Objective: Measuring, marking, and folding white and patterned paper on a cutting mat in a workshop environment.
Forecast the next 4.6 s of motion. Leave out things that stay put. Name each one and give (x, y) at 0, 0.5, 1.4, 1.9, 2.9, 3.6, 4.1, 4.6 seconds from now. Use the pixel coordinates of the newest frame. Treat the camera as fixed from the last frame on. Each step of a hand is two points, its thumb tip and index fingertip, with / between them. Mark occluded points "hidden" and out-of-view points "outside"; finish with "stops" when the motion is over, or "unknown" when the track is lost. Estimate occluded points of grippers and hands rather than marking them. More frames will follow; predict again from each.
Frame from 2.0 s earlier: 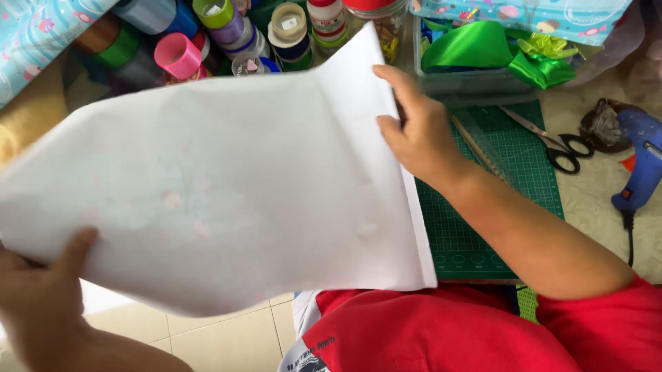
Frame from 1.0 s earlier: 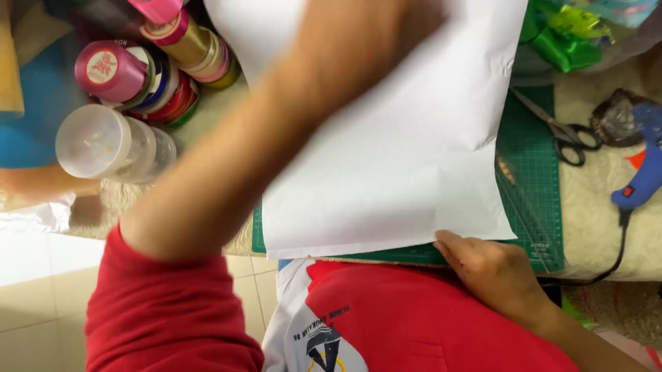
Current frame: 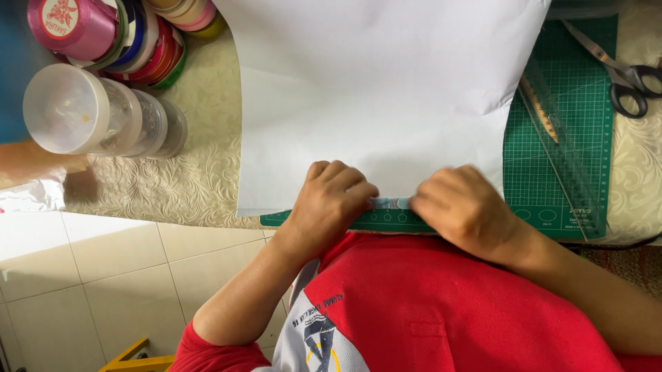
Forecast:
blue patterned wrapping paper sheet with white back: (378, 83) (377, 80) (375, 79) (376, 81) (379, 85) (381, 84) (381, 57) (378, 21)
left hand: (372, 198)/(374, 192) (378, 220)/(387, 205) (365, 234)/(381, 210) (361, 236)/(373, 209) (302, 242)/(299, 203) (313, 242)/(289, 202) (314, 237)/(303, 203) (345, 221)/(340, 179)
right hand: (409, 205)/(414, 206) (414, 223)/(406, 211) (458, 229)/(442, 213) (405, 238)/(389, 221) (409, 237)/(391, 221) (408, 238)/(392, 221) (429, 238)/(418, 220) (470, 224)/(473, 212)

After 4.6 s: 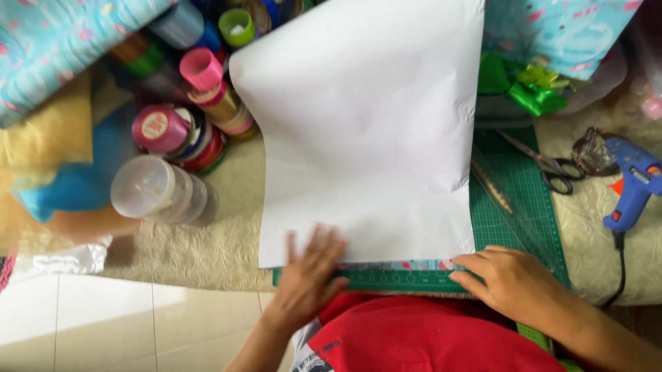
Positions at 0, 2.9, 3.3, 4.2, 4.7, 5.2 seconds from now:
blue patterned wrapping paper sheet with white back: (367, 129) (369, 125) (381, 144) (395, 184) (394, 201) (390, 192)
left hand: (347, 280)/(342, 242) (244, 122)/(230, 86) (254, 125)/(235, 81) (277, 138)/(285, 130) (288, 192)/(292, 178) (292, 218)/(295, 175)
right hand: (454, 279)/(456, 270) (504, 69)/(534, 12) (493, 129)/(491, 97) (496, 168)/(489, 150) (491, 200)/(475, 175) (487, 260)/(476, 225)

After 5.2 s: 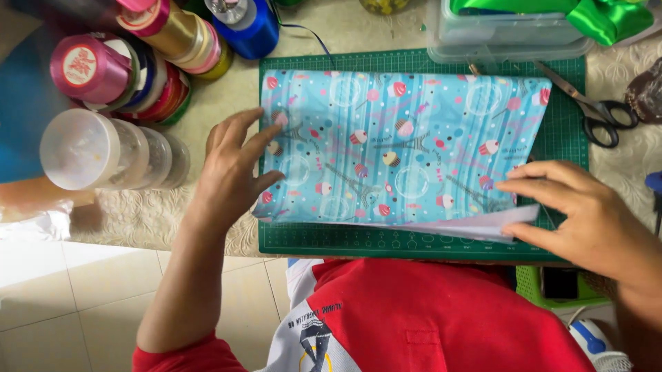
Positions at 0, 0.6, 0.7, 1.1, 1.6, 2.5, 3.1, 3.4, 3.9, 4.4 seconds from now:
blue patterned wrapping paper sheet with white back: (398, 150) (394, 143) (396, 143) (393, 138) (394, 137) (391, 137) (390, 134) (390, 134) (394, 136) (394, 141)
left hand: (280, 179)/(279, 128) (322, 215)/(325, 211) (322, 224)/(324, 214) (332, 228)/(333, 214) (344, 226)/(354, 219) (356, 229)/(361, 221) (352, 218)/(359, 214) (353, 218)/(359, 214) (356, 214)/(375, 210) (358, 215)/(379, 209)
right hand: (506, 230)/(500, 190) (483, 220)/(474, 219) (477, 234)/(474, 222) (465, 246)/(463, 230) (422, 244)/(421, 230) (390, 217)/(393, 218) (391, 214)/(383, 209) (393, 214)/(383, 209) (425, 234)/(412, 222) (482, 249)/(486, 210)

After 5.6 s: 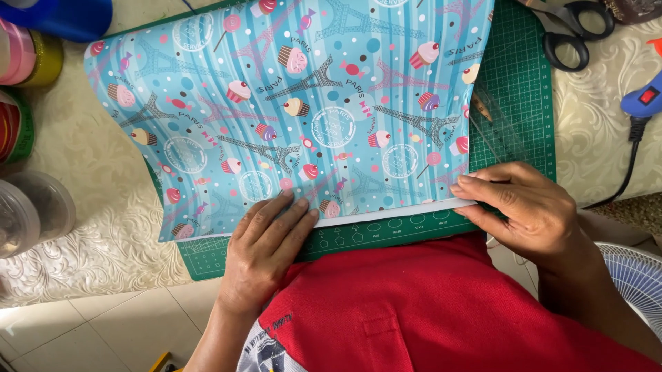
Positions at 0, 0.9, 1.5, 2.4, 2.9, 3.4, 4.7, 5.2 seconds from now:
left hand: (304, 228)/(314, 211) (312, 222)/(311, 215) (313, 217)/(326, 214) (331, 205)/(309, 214) (332, 211)/(304, 203) (336, 218)/(311, 202) (213, 251)/(196, 238) (206, 235)/(192, 231)
right hand: (454, 202)/(462, 181) (452, 202)/(464, 176) (404, 214)/(399, 208) (367, 204)/(380, 203) (429, 205)/(440, 193) (389, 210)/(387, 196) (340, 221)/(334, 214) (342, 227)/(340, 222)

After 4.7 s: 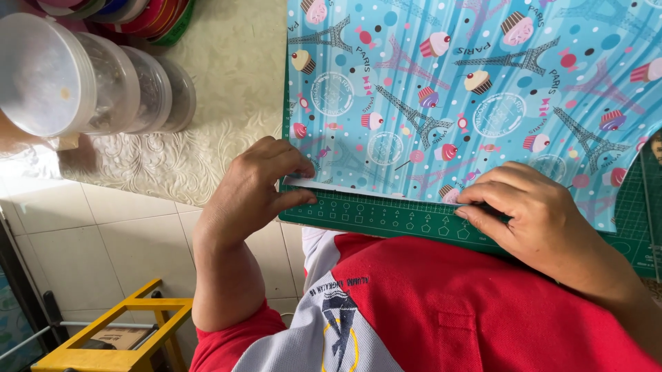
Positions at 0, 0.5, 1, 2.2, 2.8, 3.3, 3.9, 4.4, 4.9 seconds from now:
left hand: (315, 197)/(306, 179) (319, 179)/(307, 171) (328, 179)/(311, 165) (351, 212)/(353, 189) (366, 179)/(350, 178) (369, 179)/(340, 168) (310, 172)/(286, 147) (401, 211)/(415, 200) (439, 251)/(457, 198)
right hand: (460, 210)/(458, 201) (458, 216)/(460, 211) (459, 219)/(460, 211) (457, 219)/(457, 207) (458, 201)/(468, 199) (457, 200)/(427, 197) (462, 195)/(423, 195) (453, 202)/(422, 194) (540, 230)/(526, 201)

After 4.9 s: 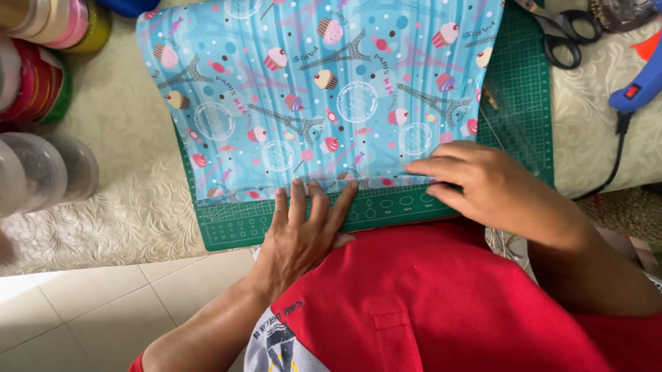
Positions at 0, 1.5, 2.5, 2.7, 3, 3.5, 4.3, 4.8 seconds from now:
left hand: (359, 237)/(352, 184) (336, 190)/(328, 200) (354, 238)/(344, 187) (353, 238)/(344, 186) (365, 245)/(344, 184) (381, 249)/(355, 183) (375, 175)/(390, 165) (377, 183)/(396, 176)
right hand: (429, 191)/(406, 170) (441, 179)/(443, 181) (299, 66)/outside (300, 64)/outside (285, 53)/outside (320, 37)/(309, 20) (466, 183)/(454, 148) (470, 186)/(466, 178)

